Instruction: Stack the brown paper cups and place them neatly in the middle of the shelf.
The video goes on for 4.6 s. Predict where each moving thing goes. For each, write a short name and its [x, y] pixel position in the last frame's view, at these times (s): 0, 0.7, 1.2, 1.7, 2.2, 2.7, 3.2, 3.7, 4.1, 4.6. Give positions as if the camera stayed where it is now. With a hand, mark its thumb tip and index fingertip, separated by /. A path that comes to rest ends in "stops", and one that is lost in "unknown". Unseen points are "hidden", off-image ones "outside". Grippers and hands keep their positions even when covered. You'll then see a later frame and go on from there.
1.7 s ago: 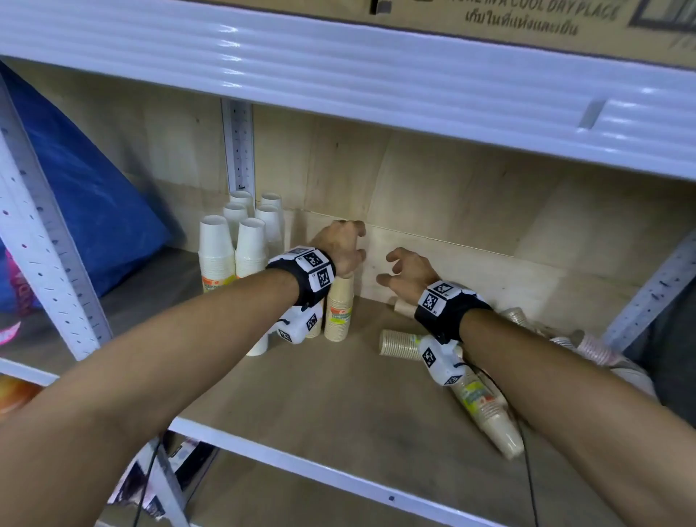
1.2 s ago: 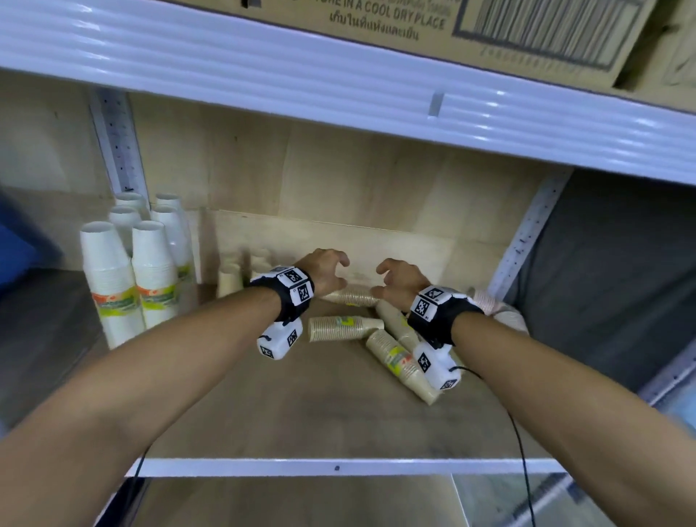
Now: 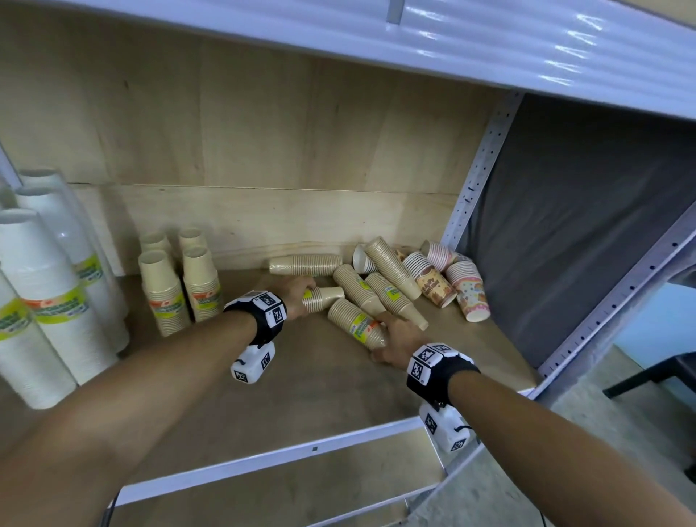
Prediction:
stack of brown paper cups: [318, 299] [307, 279] [296, 293] [294, 301] [292, 305] [290, 306] [289, 305] [288, 306] [270, 312] [188, 322]
stack of brown paper cups: [360, 326] [351, 311] [326, 301] [325, 310] [323, 306] [321, 306] [319, 305] [317, 306] [301, 308] [234, 315]
left hand: [306, 310]/[313, 282] [302, 301]/[301, 273] [299, 305]/[292, 274] [298, 313]/[288, 282] [295, 282]/[305, 256] [297, 273]/[299, 250] [301, 270]/[294, 254] [299, 266]/[296, 256] [279, 273]/[279, 260] [185, 288]/[183, 275]
right hand: [370, 353]/[377, 315] [369, 322]/[367, 295] [329, 286]/[328, 263] [318, 273]/[322, 259] [321, 274]/[320, 255] [318, 273]/[322, 260] [321, 272]/[325, 263] [310, 274]/[315, 265] [295, 264]/[294, 260] [217, 277]/[219, 264]

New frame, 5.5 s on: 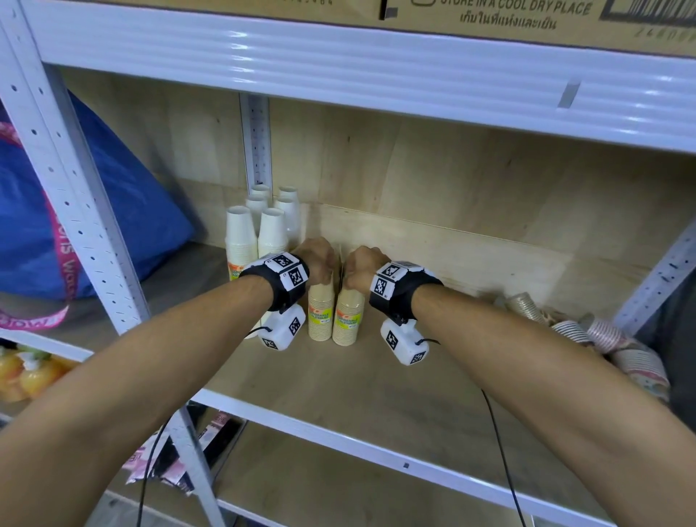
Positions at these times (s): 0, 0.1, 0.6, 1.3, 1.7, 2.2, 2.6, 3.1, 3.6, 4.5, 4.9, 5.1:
stack of brown paper cups: [321, 308] [321, 307] [324, 275] stops
stack of brown paper cups: [348, 313] [348, 311] [380, 315] stops
stack of brown paper cups: hidden hidden [442, 297] [442, 297] [451, 298] [450, 299] [453, 299] [438, 294] [427, 317] stops
stack of brown paper cups: hidden hidden [495, 349] [495, 349] [489, 340] [482, 339] [482, 332] [470, 323] [452, 326] stops
left hand: [327, 277]/[331, 268] [328, 272]/[333, 263] [386, 248]/[391, 233] [437, 299]/[442, 278] [435, 306]/[435, 281] [427, 312]/[434, 290] [432, 308]/[440, 288] [430, 283]/[440, 269] [433, 296]/[442, 282] [440, 288]/[444, 276] [441, 289]/[443, 277] [445, 290]/[440, 278]
right hand: [348, 285]/[351, 277] [347, 281]/[353, 273] [409, 257]/[421, 252] [485, 324]/[493, 311] [487, 351]/[496, 328] [472, 357]/[494, 338] [481, 351]/[496, 342] [485, 315]/[489, 306] [455, 304]/[453, 286] [450, 294]/[456, 290] [449, 295]/[459, 293] [451, 296]/[455, 287]

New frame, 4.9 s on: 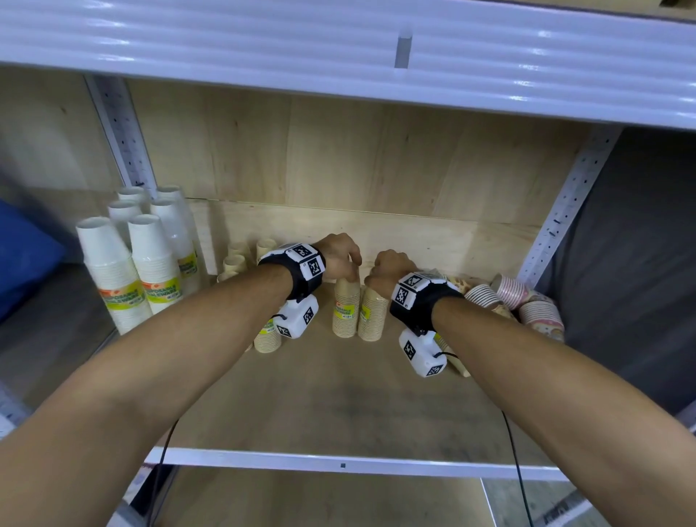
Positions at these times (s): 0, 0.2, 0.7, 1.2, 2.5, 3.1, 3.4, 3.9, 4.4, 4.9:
stack of brown paper cups: [346, 306] [346, 306] [347, 304] [347, 304] [229, 341] [219, 344] [218, 316] stops
stack of brown paper cups: [373, 311] [374, 310] [374, 309] [374, 309] [268, 338] [258, 340] [258, 323] stops
stack of brown paper cups: [455, 359] [455, 359] [455, 359] [455, 359] [455, 359] [455, 359] [455, 359] [455, 359] [455, 359] [476, 329]
stack of brown paper cups: [446, 290] [446, 290] [446, 290] [446, 290] [446, 290] [446, 290] [446, 290] [446, 290] [446, 290] [463, 289]
left hand: [358, 276]/[359, 263] [361, 277]/[356, 265] [363, 276]/[361, 263] [357, 280]/[360, 268] [233, 312]/[236, 299] [217, 305]/[228, 291] [250, 280]/[256, 266] [368, 272]/[375, 257] [429, 320]/[440, 303] [454, 344]/[466, 324]
right hand: [367, 281]/[377, 277] [369, 281]/[373, 271] [368, 277]/[375, 262] [370, 281]/[376, 273] [264, 309]/[270, 291] [249, 308]/[258, 293] [278, 288]/[284, 271] [430, 273]/[434, 267] [470, 319]/[484, 296] [466, 321]/[467, 307]

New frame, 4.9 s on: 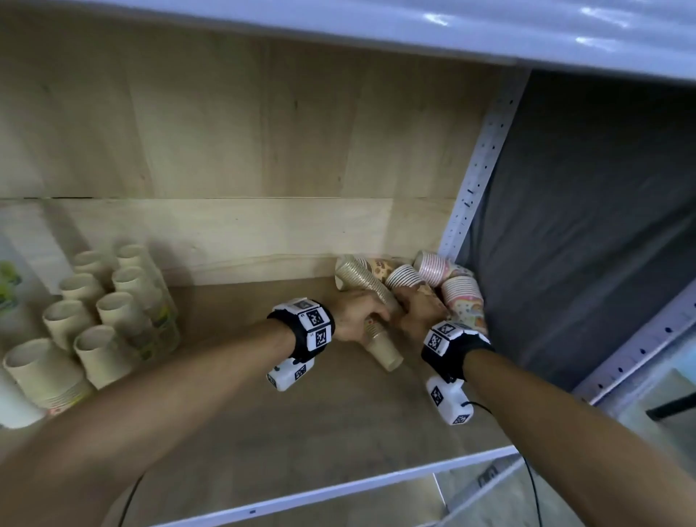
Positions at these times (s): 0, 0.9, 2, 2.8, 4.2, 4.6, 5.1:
stack of brown paper cups: [378, 341] [372, 339] [280, 320] [272, 341] [274, 334] stops
stack of brown paper cups: [370, 286] [372, 292] [308, 342] [304, 348] [309, 337] stops
left hand: [374, 339]/[386, 314] [357, 348]/[376, 322] [294, 318]/[289, 296] [293, 295]/[303, 272] [295, 278]/[292, 265] stops
right hand: [386, 311]/[387, 295] [394, 320]/[391, 300] [335, 283]/[318, 263] [307, 282]/[318, 272] [314, 281]/[321, 279] stops

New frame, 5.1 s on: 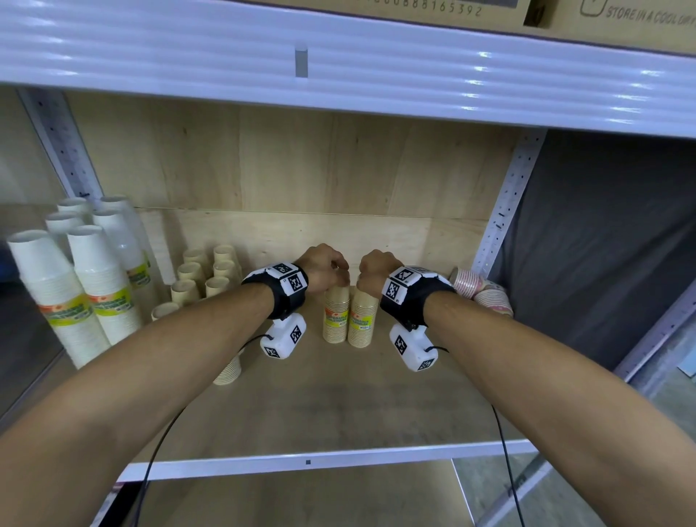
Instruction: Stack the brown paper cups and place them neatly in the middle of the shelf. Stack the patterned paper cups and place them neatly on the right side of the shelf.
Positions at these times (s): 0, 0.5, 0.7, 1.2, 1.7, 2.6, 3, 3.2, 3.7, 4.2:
stack of brown paper cups: [336, 313] [331, 317] [312, 326] [217, 374] [164, 388] [179, 400] stops
stack of brown paper cups: [363, 316] [360, 320] [350, 327] [269, 375] [215, 378] [218, 382] stops
stack of brown patterned cups: hidden hidden hidden hidden hidden hidden hidden [451, 302] [464, 304] [468, 309]
left hand: [349, 277]/[348, 269] [336, 287]/[344, 277] [314, 292]/[323, 282] [209, 325]/[224, 313] [158, 352]/[174, 330] [230, 278]/[236, 263] [342, 261]/[343, 243] [392, 273]/[395, 250] [449, 313]/[461, 290] [456, 323]/[475, 305]
right hand: [363, 283]/[372, 280] [356, 285]/[356, 278] [339, 288]/[341, 279] [261, 324]/[266, 314] [203, 343]/[213, 323] [254, 292]/[257, 282] [371, 268]/[377, 260] [426, 272]/[431, 268] [488, 315]/[501, 296] [487, 330]/[512, 306]

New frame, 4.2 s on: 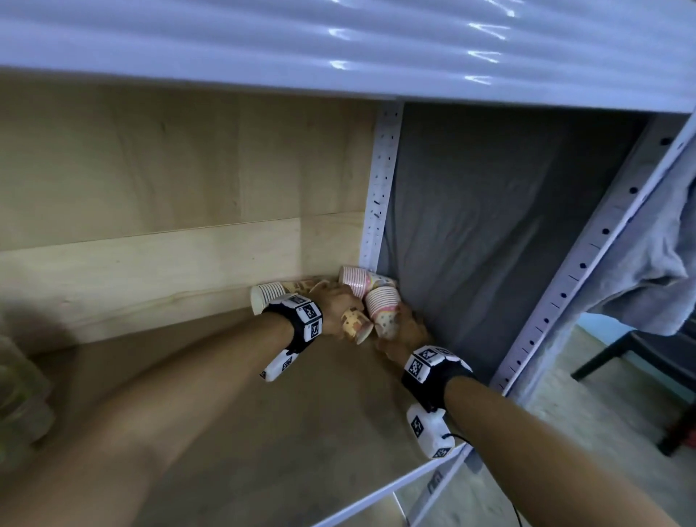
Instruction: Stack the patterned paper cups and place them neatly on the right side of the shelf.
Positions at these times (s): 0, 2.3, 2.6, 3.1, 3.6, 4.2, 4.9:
stack of brown patterned cups: [353, 322] [57, 432] [47, 445] [67, 396] stops
stack of pink patterned cups: [385, 312] [134, 404] [128, 409] [133, 356] stops
stack of pink patterned cups: [360, 280] [360, 280] [360, 280] [360, 280] [360, 280] [369, 290] [375, 286]
stack of brown patterned cups: [283, 293] [283, 293] [283, 293] [283, 293] [283, 293] [402, 383] [397, 389]
left hand: [345, 337]/[364, 310] [73, 389]/[89, 363] [73, 402]/[86, 367] [141, 334]/[149, 308] [278, 318]/[278, 294] [355, 313]/[355, 281] [367, 299]/[372, 274]
right hand: [379, 337]/[402, 303] [147, 361]/[157, 335] [129, 381]/[132, 336] [214, 341]/[213, 295] [369, 318]/[375, 286] [372, 372]/[403, 358] [381, 380]/[390, 347]

